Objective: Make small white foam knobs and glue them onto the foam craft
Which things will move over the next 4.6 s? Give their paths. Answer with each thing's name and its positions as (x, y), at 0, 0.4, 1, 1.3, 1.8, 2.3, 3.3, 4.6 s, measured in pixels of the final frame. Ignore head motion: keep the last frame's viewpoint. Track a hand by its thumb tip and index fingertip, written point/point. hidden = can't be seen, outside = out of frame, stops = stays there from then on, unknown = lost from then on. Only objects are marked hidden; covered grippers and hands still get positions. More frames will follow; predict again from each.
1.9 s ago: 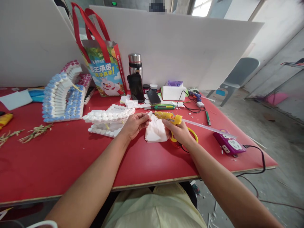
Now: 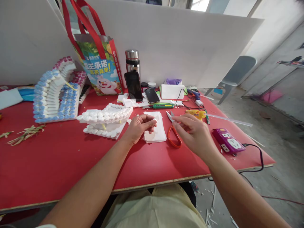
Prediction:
left hand: (158, 122)/(155, 122) (161, 123)/(158, 123) (162, 124)/(158, 124) (160, 122)/(158, 124) (161, 123)/(157, 124) (161, 123)/(156, 125) (159, 121)/(157, 121) (158, 121)/(155, 107)
right hand: (176, 123)/(171, 120) (162, 121)/(160, 119) (161, 122)/(160, 121) (161, 123)/(161, 123) (161, 123)/(160, 125) (163, 126)/(159, 126) (164, 124)/(159, 123) (160, 126)/(155, 126)

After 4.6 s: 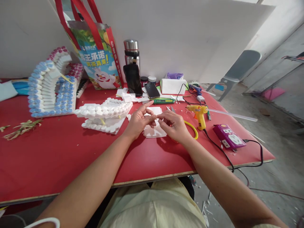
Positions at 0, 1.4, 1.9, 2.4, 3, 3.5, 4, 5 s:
small white foam knob: (155, 118) (155, 121) (157, 124) (157, 127) (155, 123) (155, 121) (154, 119) (155, 115)
left hand: (158, 116)/(155, 101) (157, 116)/(163, 116) (159, 120)/(167, 118) (159, 124)/(168, 120) (157, 118)/(166, 116) (156, 117)/(164, 114) (155, 114)/(161, 111) (156, 116)/(154, 113)
right hand: (160, 121)/(155, 121) (164, 112)/(163, 106) (163, 115)/(161, 115) (163, 112)/(165, 118) (167, 111)/(167, 111) (167, 110)/(167, 112) (169, 109)/(167, 110) (172, 115)/(174, 114)

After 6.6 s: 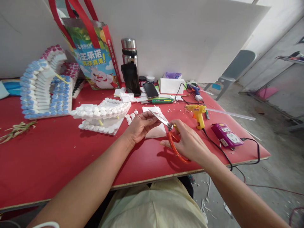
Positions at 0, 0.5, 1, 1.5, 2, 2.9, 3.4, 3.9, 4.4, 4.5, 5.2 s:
red and yellow scissors: (174, 134) (176, 135) (185, 129) (176, 134) (176, 134) (182, 126) (181, 131) stops
left hand: (160, 119)/(157, 117) (159, 119)/(157, 117) (159, 119)/(159, 114) (162, 121)/(160, 117) (162, 123)/(160, 115) (158, 118)/(159, 113) (152, 112)/(151, 115) (155, 114)/(155, 116) (156, 114)/(158, 114) stops
right hand: (163, 140)/(170, 127) (167, 137)/(171, 131) (175, 131)/(180, 124) (166, 142)/(174, 126) (166, 141)/(174, 127) (180, 127)/(183, 123) (150, 117)/(151, 111) (153, 117)/(153, 113) (157, 114)/(156, 114) (157, 114)/(155, 115) (158, 114)/(159, 117)

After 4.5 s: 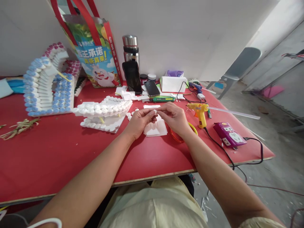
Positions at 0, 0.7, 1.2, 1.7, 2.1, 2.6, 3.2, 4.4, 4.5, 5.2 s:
yellow hot glue gun: (200, 110) (200, 110) (200, 110) (200, 109) (184, 112) (180, 115) stops
left hand: (157, 112)/(159, 114) (159, 113)/(158, 111) (154, 110)/(154, 113) (155, 111)/(154, 109) stops
right hand: (158, 113)/(156, 113) (159, 112)/(160, 115) (201, 120)/(202, 124) (193, 114)/(194, 115) (177, 115)/(176, 122) (172, 117)/(174, 128) (171, 118)/(175, 131) (171, 118)/(178, 131) stops

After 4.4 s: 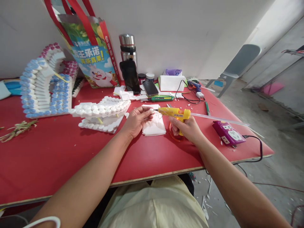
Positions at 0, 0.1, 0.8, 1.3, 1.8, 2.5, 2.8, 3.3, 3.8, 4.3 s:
yellow hot glue gun: (177, 115) (177, 115) (177, 115) (185, 111) (201, 108) (198, 110) stops
left hand: (154, 111)/(152, 109) (154, 111)/(152, 110) (152, 111)/(151, 109) (154, 112)/(153, 110) (154, 112)/(153, 110) (153, 111)/(153, 110) (154, 112)/(154, 110) (153, 112)/(154, 110) (156, 114)/(154, 114) (156, 114)/(154, 116)
right hand: (169, 117)/(176, 131) (169, 117)/(176, 131) (169, 118)/(176, 131) (177, 112)/(178, 124) (193, 107)/(192, 114) (193, 121)/(199, 121) (181, 127)/(182, 114) (160, 120)/(156, 111) (162, 122)/(156, 115) (159, 125)/(153, 117)

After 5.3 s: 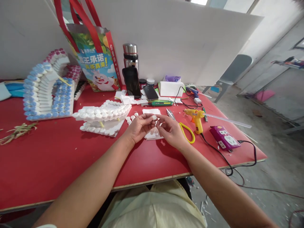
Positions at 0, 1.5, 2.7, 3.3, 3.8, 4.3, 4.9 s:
small white foam knob: (155, 118) (158, 119) (156, 117) (139, 108) hidden hidden hidden
left hand: (155, 119)/(154, 116) (159, 121)/(160, 118) (159, 120)/(156, 115) (139, 110)/(139, 109) (141, 114)/(144, 112) (160, 141)/(161, 127) (156, 136)/(157, 132)
right hand: (159, 128)/(155, 117) (161, 118)/(159, 120) (166, 114)/(161, 117) (169, 114)/(172, 121) (171, 113)/(175, 121) (173, 113)/(172, 117) (168, 107)/(166, 107)

